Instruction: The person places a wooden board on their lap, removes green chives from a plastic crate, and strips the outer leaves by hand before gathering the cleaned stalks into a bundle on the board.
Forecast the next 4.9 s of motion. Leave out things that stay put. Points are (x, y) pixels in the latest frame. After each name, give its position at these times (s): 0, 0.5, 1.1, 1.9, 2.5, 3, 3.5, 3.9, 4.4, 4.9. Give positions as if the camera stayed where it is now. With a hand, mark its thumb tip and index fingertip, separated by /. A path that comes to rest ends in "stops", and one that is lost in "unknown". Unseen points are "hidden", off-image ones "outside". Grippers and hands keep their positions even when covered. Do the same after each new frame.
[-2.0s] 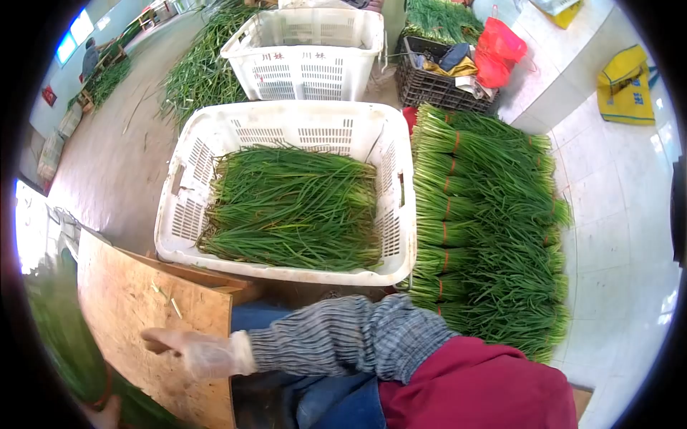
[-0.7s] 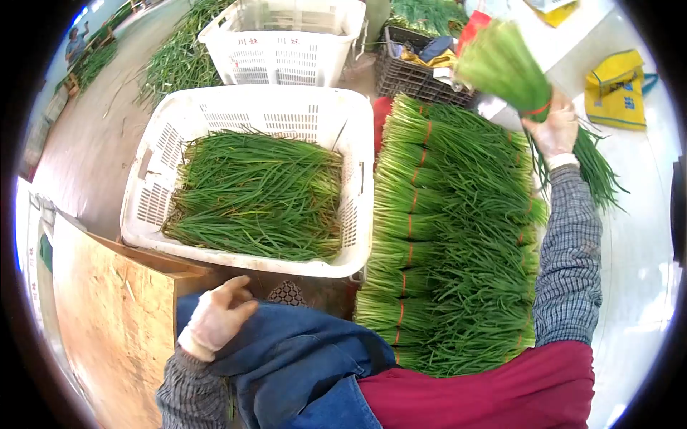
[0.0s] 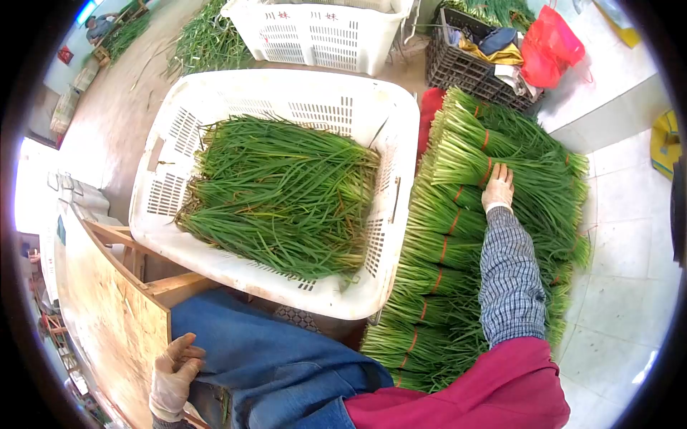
chive bundle tied with red string: (501, 172) (496, 175) (498, 153) (487, 143) hidden hidden hidden hidden hidden hidden
red plastic string: hidden hidden hidden hidden hidden outside outside (124, 401) (117, 323) (99, 309)
left hand: (195, 364)/(191, 337) (209, 359)/(208, 338) (211, 352)/(206, 328) (196, 397)/(190, 379) outside outside outside outside (119, 377)/(118, 373) (113, 367)/(112, 363)
right hand: (493, 188)/(497, 164) (488, 172)/(484, 183) (498, 141)/(501, 153) (491, 144)/(491, 152) (143, 217)/(153, 200) (92, 318)/(98, 298) outside (115, 394)/(124, 393) (104, 325)/(108, 327) (91, 292)/(94, 292)

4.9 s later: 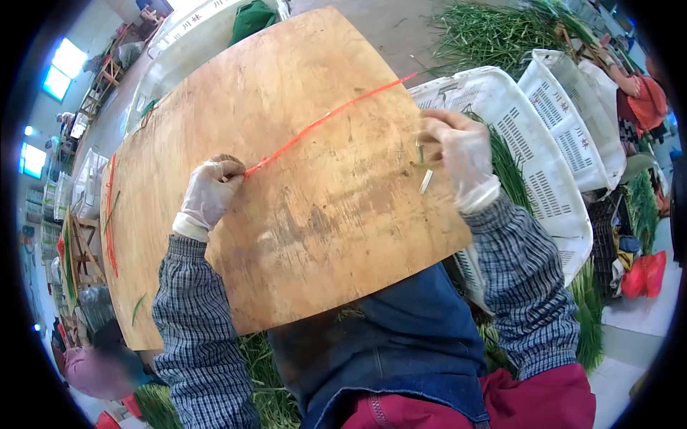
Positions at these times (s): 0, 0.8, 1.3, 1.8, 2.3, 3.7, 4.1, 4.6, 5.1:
red plastic string: (324, 118) (352, 100) (350, 113) (322, 124) stops
large bunch of loose chives: hidden hidden hidden hidden (433, 179) (444, 178) (507, 180) hidden (158, 353)
left hand: (239, 177)/(241, 171) (308, 127)/(301, 123) (297, 142)/(299, 137) (408, 233)/(411, 214) (440, 283)/(442, 270) (428, 274)/(428, 267) (466, 264)/(469, 260) (329, 309)/(499, 230) (183, 396)/(188, 380)
right hand: (432, 123)/(422, 123) (462, 257)/(451, 244) (542, 258)/(538, 249) (513, 220)/(513, 218) (408, 153)/(422, 147) (425, 143)/(431, 139) (515, 133)/(519, 129) unknown

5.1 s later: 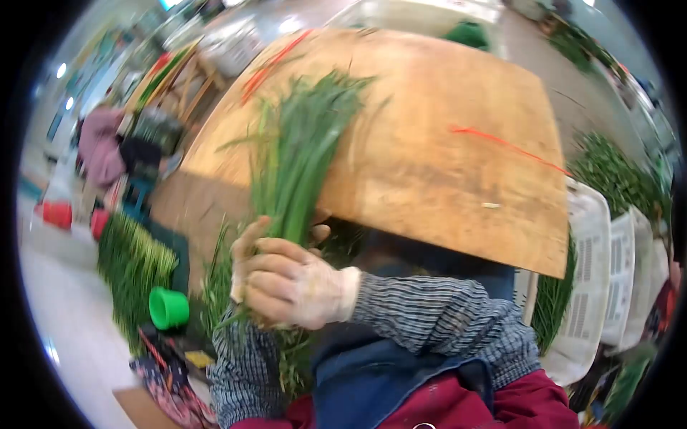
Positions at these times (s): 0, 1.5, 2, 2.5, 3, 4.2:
large bunch of loose chives: (297, 172) (162, 34) outside (261, 14) (233, 61) (291, 63)
left hand: (276, 229)/(306, 218) (245, 15)/outside (277, 1)/outside (187, 136)/(195, 122) (252, 210)/(260, 199) (367, 145)/(357, 144)
right hand: (321, 283)/(298, 266) outside outside unknown

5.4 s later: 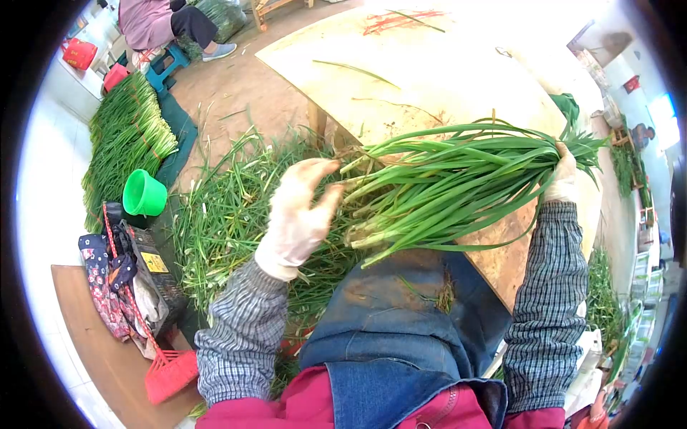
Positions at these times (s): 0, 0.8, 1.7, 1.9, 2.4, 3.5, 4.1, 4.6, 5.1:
large bunch of loose chives: (467, 182) (469, 194) (475, 206) (481, 207) (472, 202) (484, 205) (475, 203) (450, 179) (459, 182)
yellowed chive leaf: hidden hidden hidden hidden hidden (436, 206) (449, 210) (272, 220) hidden
left hand: (334, 191)/(330, 166) (367, 182)/(359, 155) (386, 216)/(389, 213) (393, 228)/(393, 220) (213, 243)/(211, 244) (417, 215)/(415, 209) (409, 223)/(410, 222) (178, 264)/(185, 264) (383, 201)/(382, 183)
right hand: (557, 140)/(548, 136) (562, 149)/(555, 145) (569, 144)/(565, 151) (572, 142)/(567, 149) (565, 146)/(559, 146) (581, 157)/(574, 159) (567, 143)/(559, 143) (553, 117)/(542, 115) (555, 128)/(545, 127)

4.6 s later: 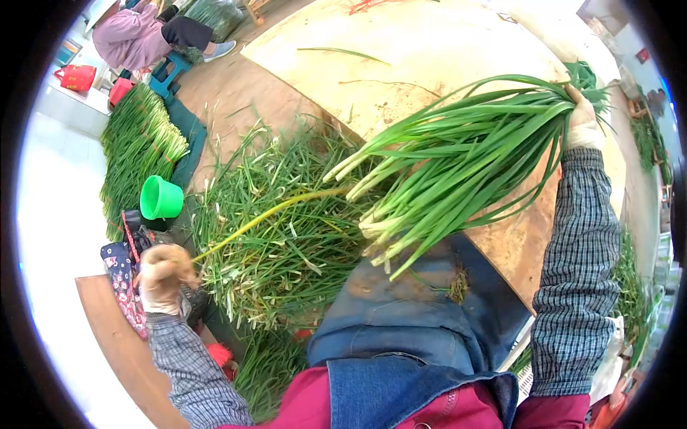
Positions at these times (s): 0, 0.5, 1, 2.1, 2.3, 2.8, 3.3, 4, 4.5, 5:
large bunch of loose chives: (464, 156) (470, 158) (465, 162) (464, 164) (463, 165) (409, 100) (434, 92) stops
green outer chive leaf: hidden hidden hidden hidden hidden hidden (373, 216) (298, 233) hidden hidden
small bunch of cleaned chive stalks: hidden hidden hidden hidden hidden hidden (407, 154) (407, 154) (427, 157) (457, 185)
left hand: (179, 265)/(187, 264) (380, 186)/(376, 165) (378, 170)/(382, 152) (377, 238)/(386, 209) (371, 241)/(379, 214) (324, 152)/(322, 148) (368, 233)/(350, 222) (211, 294)/(220, 297) (377, 185)/(400, 165) (191, 202)/(190, 197)
right hand: (566, 82)/(555, 80) (570, 94)/(559, 93) (568, 96)/(555, 94) (570, 98)/(558, 96) (573, 98)/(563, 95) (564, 29)/(562, 35) (423, 214)/(413, 205) (399, 187)/(389, 189) (397, 195)/(392, 188) (457, 236)/(436, 224)

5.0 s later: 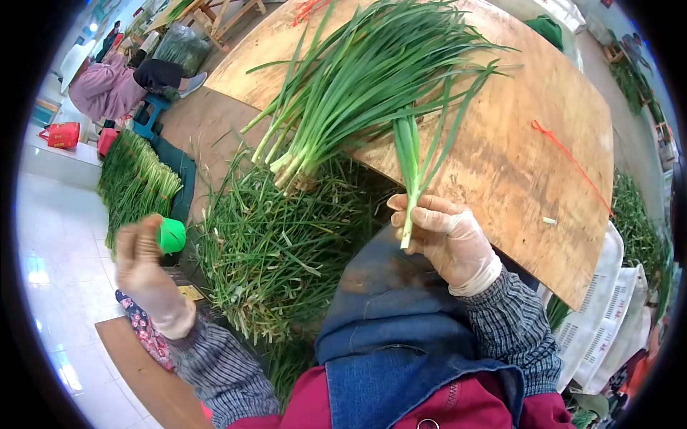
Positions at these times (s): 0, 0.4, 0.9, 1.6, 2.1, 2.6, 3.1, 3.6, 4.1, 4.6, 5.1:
small bunch of cleaned chive stalks: (410, 161) (405, 169) (436, 156) (430, 160) (413, 156) (397, 160) (414, 147) (413, 160) (406, 160) (413, 155) (421, 152)
green outer chive leaf: hidden hidden hidden hidden hidden hidden hidden hidden (376, 161) (245, 213) hidden
left hand: (172, 224)/(170, 221) (403, 208)/(403, 203) (306, 162)/(298, 152) (331, 244)/(326, 243) (353, 229)/(350, 223) (346, 235)/(332, 216) (314, 183)/(310, 178) (312, 186)/(304, 182) (366, 207)/(365, 210) (273, 232)/(276, 231) (353, 206)/(347, 194)
right hand: (416, 210)/(395, 204) (408, 220)/(391, 221) (433, 169)/(404, 168) (403, 188)/(396, 187) (372, 187)/(370, 189) (362, 191)/(360, 194) (380, 173)/(372, 175) (376, 176)/(377, 182) (370, 180)/(372, 182) (400, 172)/(391, 174) (417, 175)/(403, 175)

